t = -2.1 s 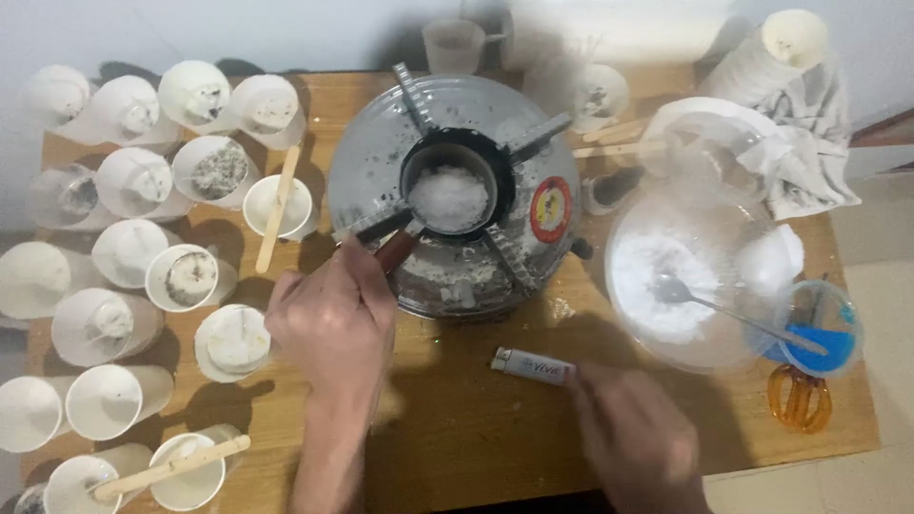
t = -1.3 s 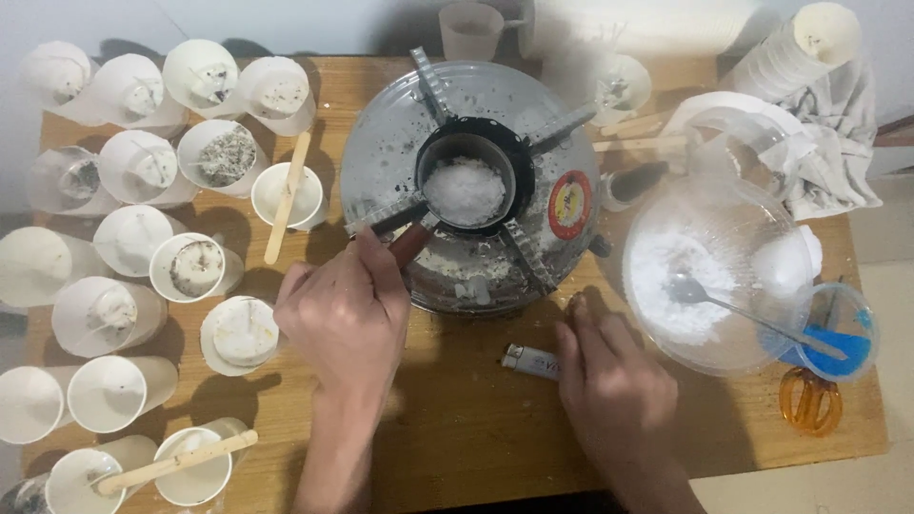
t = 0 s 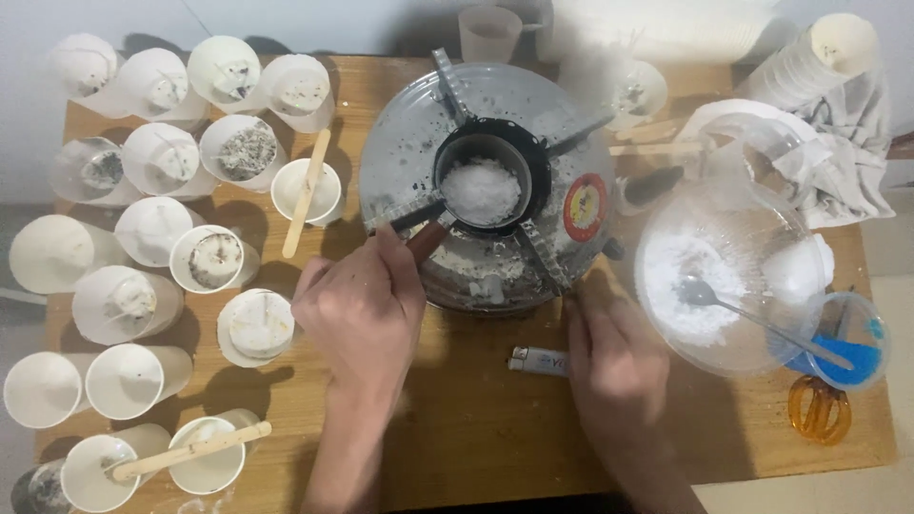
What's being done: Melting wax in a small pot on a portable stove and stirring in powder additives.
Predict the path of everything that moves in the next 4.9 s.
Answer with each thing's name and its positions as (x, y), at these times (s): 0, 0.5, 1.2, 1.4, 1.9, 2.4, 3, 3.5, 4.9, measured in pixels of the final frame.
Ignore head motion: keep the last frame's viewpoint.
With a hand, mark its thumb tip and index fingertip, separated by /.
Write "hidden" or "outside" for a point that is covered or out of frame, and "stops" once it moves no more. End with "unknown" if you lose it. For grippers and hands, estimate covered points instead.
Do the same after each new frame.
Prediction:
long metal spoon: (756, 320) (756, 320) (756, 320) (750, 312) (783, 291) (818, 272) (812, 275) (804, 266) (813, 275)
right hand: (571, 305)/(585, 272) (592, 351)/(594, 346) (772, 303)/(785, 294) (734, 301)/(716, 293) (801, 311)/(801, 313) (830, 310)/(813, 269) (756, 273)/(869, 329) (740, 308)/(831, 293) (829, 307)/(798, 271)

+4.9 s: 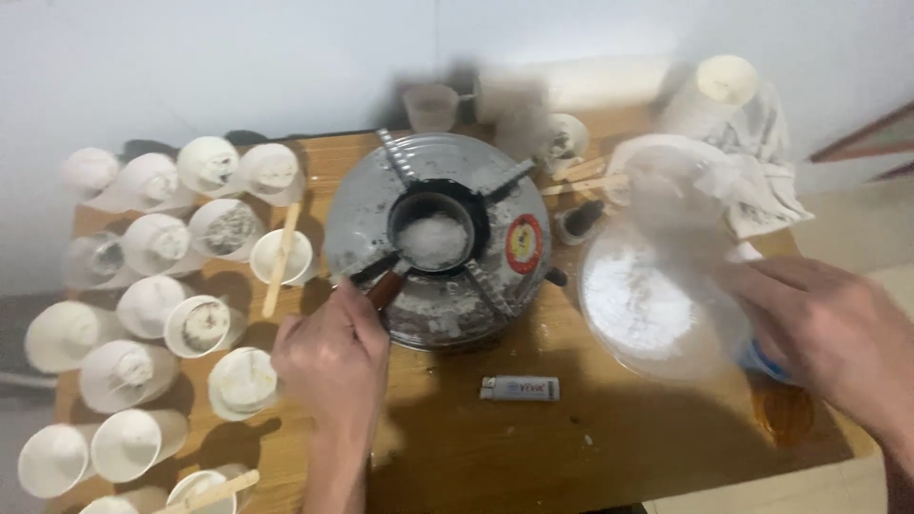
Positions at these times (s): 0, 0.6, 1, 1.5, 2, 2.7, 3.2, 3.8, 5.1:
small metal pot with wooden handle: (430, 234) (429, 238) (432, 234) (434, 241) (434, 261) (441, 297) (446, 286) (447, 296) (447, 297)
long metal spoon: (721, 276) (716, 260) (731, 308) (661, 226) (534, 261) (524, 309) (543, 287) (523, 317) (505, 338)
left hand: (341, 286)/(363, 342) (343, 290)/(369, 338) (344, 284)/(359, 338) (343, 285)/(357, 342) (341, 293)/(353, 341) (329, 336)/(343, 390) (319, 333)/(348, 390) (329, 350)/(358, 400) (332, 351)/(357, 400)
right hand: (747, 303)/(714, 274) (753, 281)/(736, 274) (759, 315)/(759, 319) (728, 212)/(715, 231) (598, 236)/(562, 250) (544, 299)/(547, 299) (584, 280)/(569, 284) (557, 322)/(540, 311) (537, 346)/(521, 339)

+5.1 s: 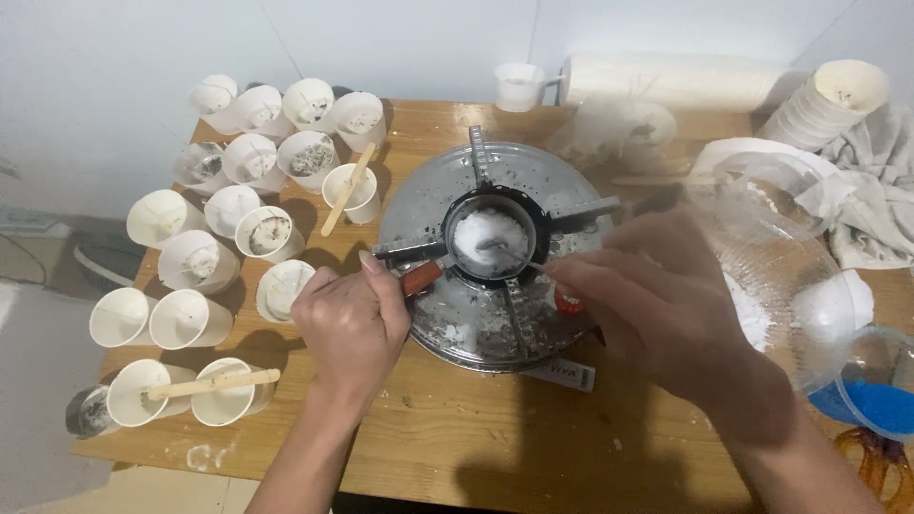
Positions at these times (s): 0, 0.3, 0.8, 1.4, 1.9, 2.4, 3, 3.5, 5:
long metal spoon: (540, 267) (535, 256) (533, 240) (518, 245) (507, 250) (511, 243) (526, 228) (531, 218) (561, 213)
right hand: (572, 285)/(557, 273) (572, 273)/(555, 262) (567, 226)/(561, 255) (564, 238)/(535, 250) (536, 254)/(527, 260) (560, 238)/(523, 247) (544, 235)/(548, 233) (537, 213)/(557, 220) (576, 223)/(584, 214)

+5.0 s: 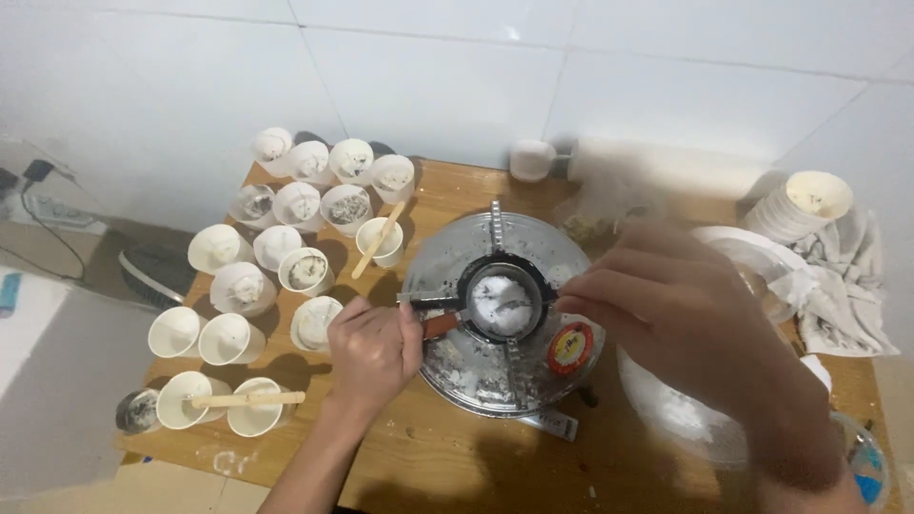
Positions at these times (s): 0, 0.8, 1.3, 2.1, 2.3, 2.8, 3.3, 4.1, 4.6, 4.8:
small metal pot with wooden handle: (501, 301) (510, 307) (515, 310) (511, 305) (508, 303) (518, 303) stops
long metal spoon: (553, 297) (570, 297) (573, 310) (570, 332) (572, 321) (578, 319) (574, 323) (571, 322) (566, 326) (574, 313)
left hand: (404, 304)/(403, 353) (415, 304)/(415, 354) (418, 304)/(415, 351) (418, 314)/(417, 363) (417, 319)/(422, 367) (427, 315)/(428, 365) stops
right hand: (564, 306)/(571, 300) (585, 298)/(593, 296) (593, 328)/(589, 327) (584, 344)/(597, 337) (596, 337)/(601, 328) (603, 330)/(608, 323) (601, 335)/(604, 331) (602, 342)/(595, 331) (580, 336)/(593, 340) (578, 321)/(593, 325)

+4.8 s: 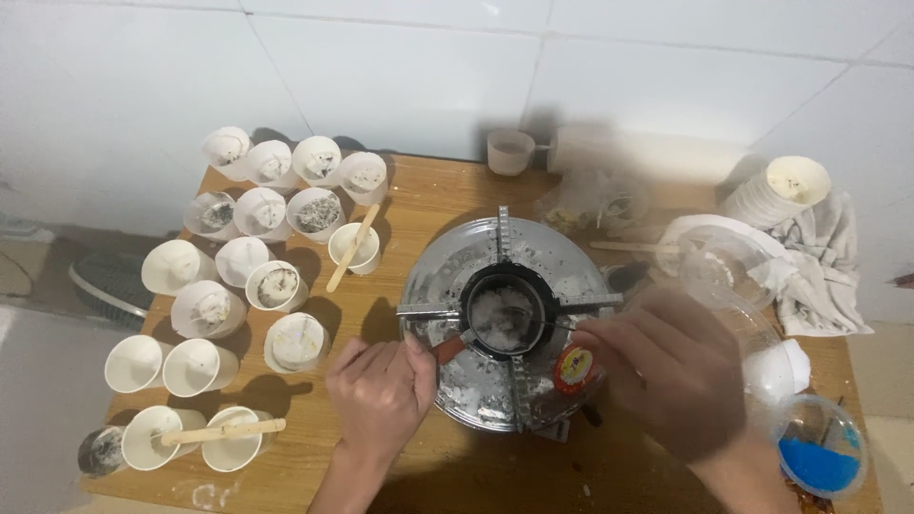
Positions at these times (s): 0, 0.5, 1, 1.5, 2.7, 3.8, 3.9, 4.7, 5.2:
long metal spoon: (566, 328) (554, 328) (545, 335) (545, 349) (556, 316) (550, 329) (543, 339) (537, 347) (552, 330)
right hand: (570, 338)/(586, 339) (568, 347)/(575, 341) (550, 349)/(565, 347) (559, 365)/(573, 356) (568, 328)/(577, 329) (573, 335)/(576, 342) (556, 350)/(566, 356) (544, 363)/(563, 359) (569, 338)/(585, 344)

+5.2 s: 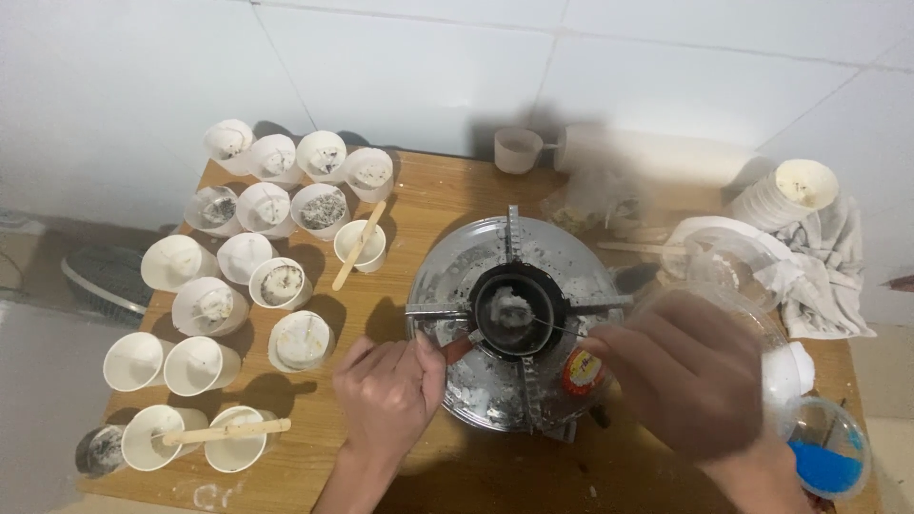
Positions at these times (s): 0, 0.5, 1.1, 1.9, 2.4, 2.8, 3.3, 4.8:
long metal spoon: (568, 333) (577, 316) (562, 332) (552, 343) (563, 335) (556, 345) (549, 343) (564, 322)
right hand: (586, 341)/(602, 347) (619, 311)/(628, 343) (577, 343)/(592, 352) (563, 361)/(566, 352) (581, 343)/(581, 341) (570, 357)/(570, 359) (570, 346)/(568, 353) (614, 320)/(603, 356)

